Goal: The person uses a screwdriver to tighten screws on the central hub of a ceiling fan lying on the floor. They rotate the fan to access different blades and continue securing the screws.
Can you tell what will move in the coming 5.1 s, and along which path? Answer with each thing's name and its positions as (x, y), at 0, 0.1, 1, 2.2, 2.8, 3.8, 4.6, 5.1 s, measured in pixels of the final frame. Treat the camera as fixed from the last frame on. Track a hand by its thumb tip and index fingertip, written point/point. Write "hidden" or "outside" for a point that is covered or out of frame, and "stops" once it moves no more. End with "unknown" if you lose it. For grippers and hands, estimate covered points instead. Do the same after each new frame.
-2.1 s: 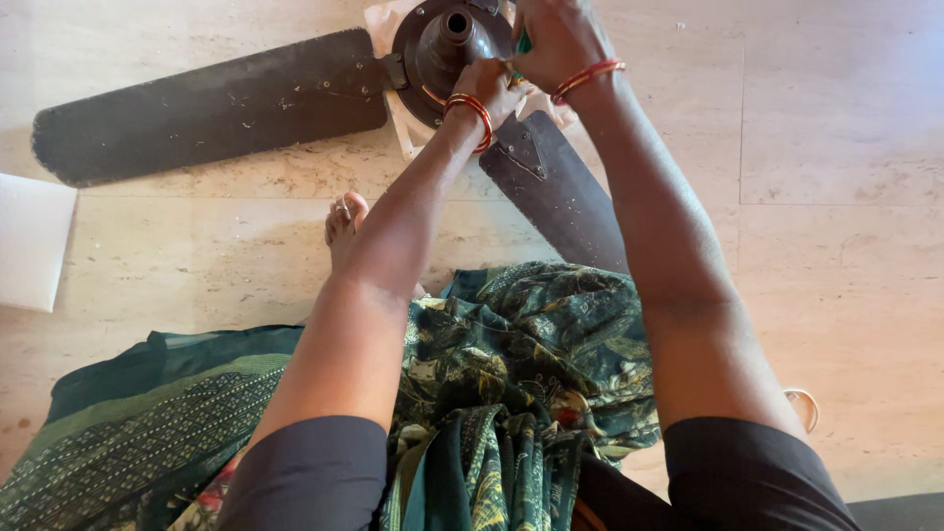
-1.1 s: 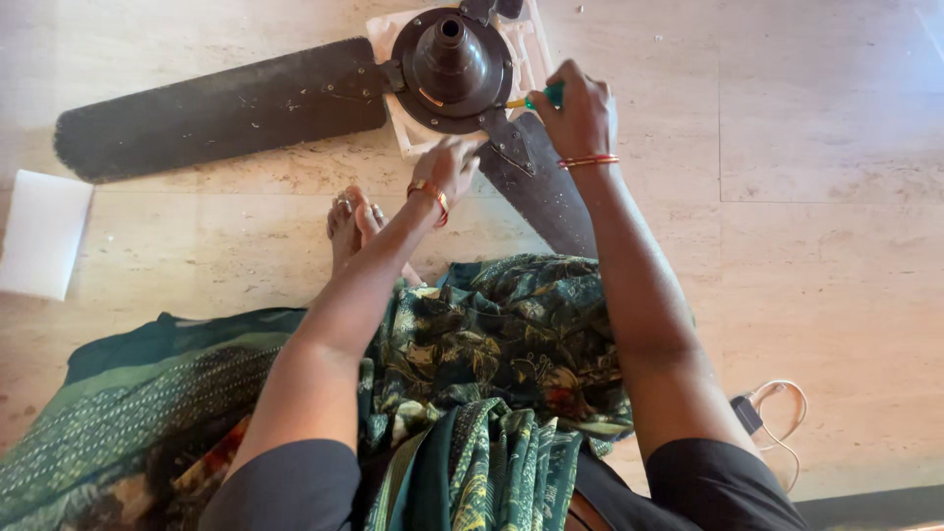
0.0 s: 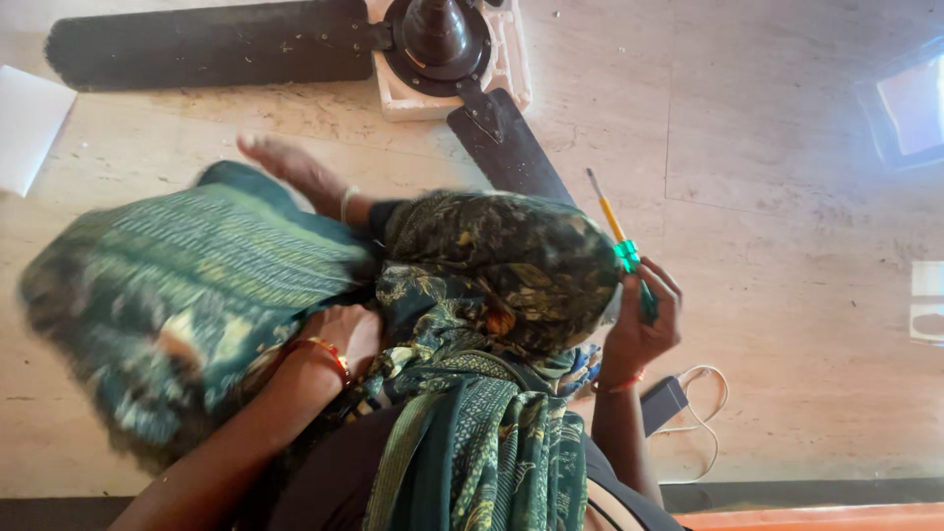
screwdriver with green handle and yellow shaft: (622, 246) (600, 233) (533, 190) (407, 192) (423, 199) (420, 201) (594, 29) outside
left hand: (365, 335)/(361, 337) (381, 326)/(377, 325) (321, 275)/(330, 278) (404, 148)/(418, 150) (430, 154)/(443, 164) (420, 153)/(438, 165) (466, 62)/(451, 29) (476, 92)/(463, 21)
right hand: (631, 278)/(641, 268) (605, 262)/(614, 253) (551, 199)/(558, 193) (484, 174)/(485, 171) (494, 113)/(502, 114) (485, 114)/(496, 107) (603, 60)/(618, 29) (571, 6)/outside

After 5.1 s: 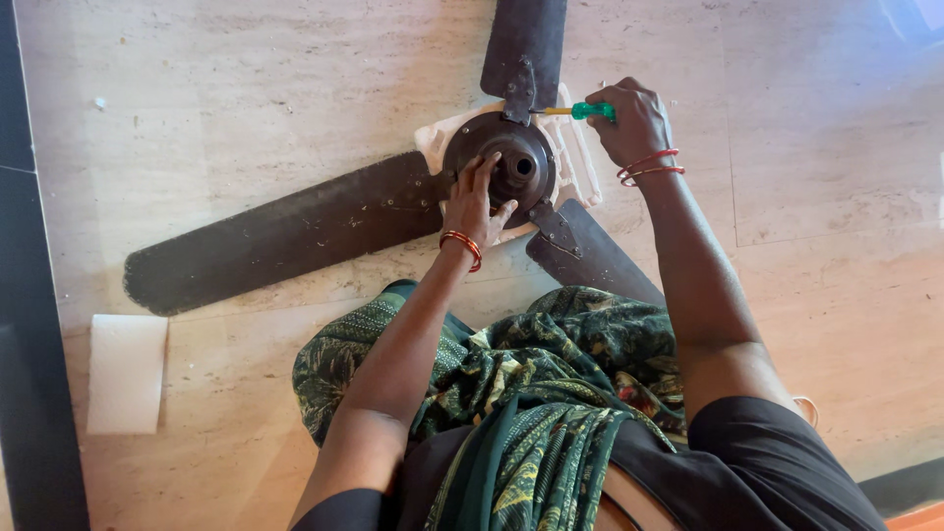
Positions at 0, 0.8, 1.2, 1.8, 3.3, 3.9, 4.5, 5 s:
screwdriver with green handle and yellow shaft: (577, 111) (569, 115) (564, 115) (554, 105) (562, 94) (580, 90) (567, 95) (559, 92)
right hand: (590, 121)/(590, 102) (587, 124)/(579, 112) (582, 121)/(574, 112) (572, 101)/(563, 95) (583, 87)/(571, 77) (600, 88)/(593, 72) (588, 91)/(577, 80) (580, 88)/(565, 80)

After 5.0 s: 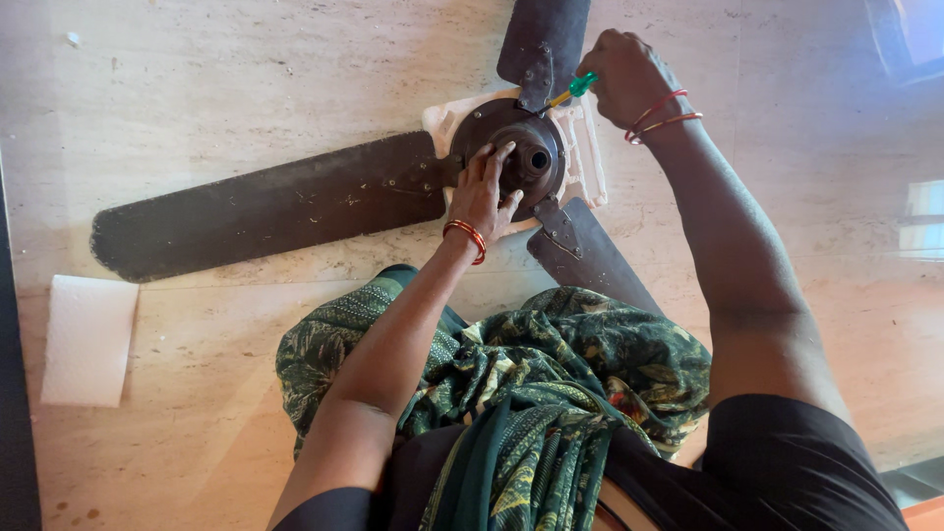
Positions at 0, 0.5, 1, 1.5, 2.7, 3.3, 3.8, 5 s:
right hand: (597, 86)/(582, 76) (569, 82)/(574, 59) (571, 87)/(578, 54) (578, 89)/(588, 44) (583, 88)/(579, 63) (583, 84)/(600, 58) (578, 77)/(610, 63) (581, 89)/(614, 65)

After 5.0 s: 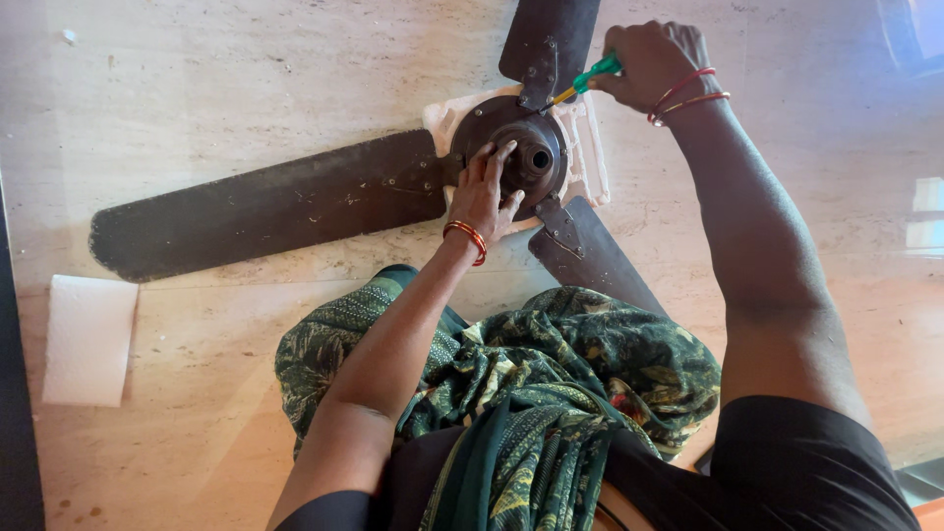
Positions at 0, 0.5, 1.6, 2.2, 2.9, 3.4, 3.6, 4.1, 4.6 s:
screwdriver with green handle and yellow shaft: (581, 84) (577, 86) (580, 87) (587, 94) (575, 96) (578, 105) (581, 100) (581, 116) (588, 118)
left hand: (520, 196)/(509, 140) (521, 197)/(511, 140) (522, 193)/(511, 140) (517, 185)/(504, 142) (516, 181)/(502, 143) (516, 183)/(495, 139) (515, 184)/(495, 139) (515, 184)/(494, 141) (513, 176)/(496, 141)
right hand: (585, 89)/(617, 65) (568, 99)/(598, 68) (574, 95)/(612, 68) (584, 94)/(617, 66) (580, 109)/(593, 81) (587, 117)/(590, 89) (583, 108)/(597, 86) (581, 121)/(607, 110) (586, 114)/(609, 114)

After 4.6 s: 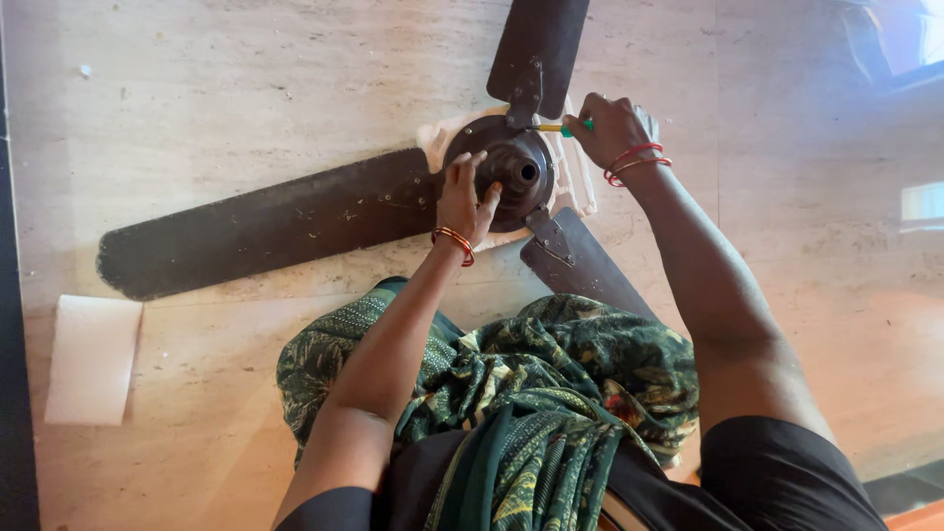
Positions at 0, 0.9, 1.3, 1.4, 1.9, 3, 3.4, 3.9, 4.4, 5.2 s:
screwdriver with green handle and yellow shaft: (568, 128) (559, 118) (559, 118) (559, 120) (559, 120) (554, 116) (549, 117) (547, 118) (547, 114) (558, 128)
left hand: (497, 185)/(480, 152) (500, 191)/(485, 162) (500, 192)/(486, 165) (500, 193)/(486, 165) (500, 193)/(486, 165) (501, 195)/(487, 167) (501, 197)/(487, 170) (501, 196)/(487, 169) (500, 196)/(486, 169) (481, 132)/(480, 104)
right hand: (566, 124)/(588, 124) (586, 129)/(570, 116) (586, 129)/(572, 114) (585, 129)/(570, 115) (584, 130)/(569, 116) (580, 121)/(565, 110) (577, 124)/(562, 112) (574, 124)/(556, 111) (574, 121)/(556, 110) (579, 142)/(571, 125)

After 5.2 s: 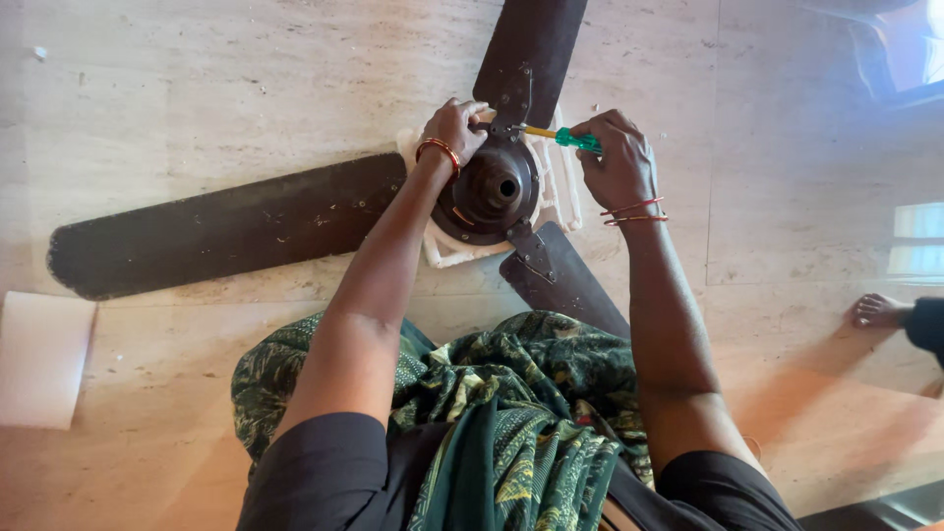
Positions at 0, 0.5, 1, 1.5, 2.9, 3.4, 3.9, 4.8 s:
screwdriver with green handle and yellow shaft: (562, 136) (554, 133) (558, 133) (561, 137) (575, 183) stops
left hand: (485, 133)/(484, 105) (500, 131)/(501, 121) (490, 124)/(494, 121) (492, 123)/(489, 119) (479, 126)/(480, 120) (479, 130)/(480, 124) stops
right hand: (583, 151)/(575, 134) (573, 146)/(566, 130) (576, 150)/(571, 130) (577, 155)/(574, 136) (588, 205)/(593, 185) stops

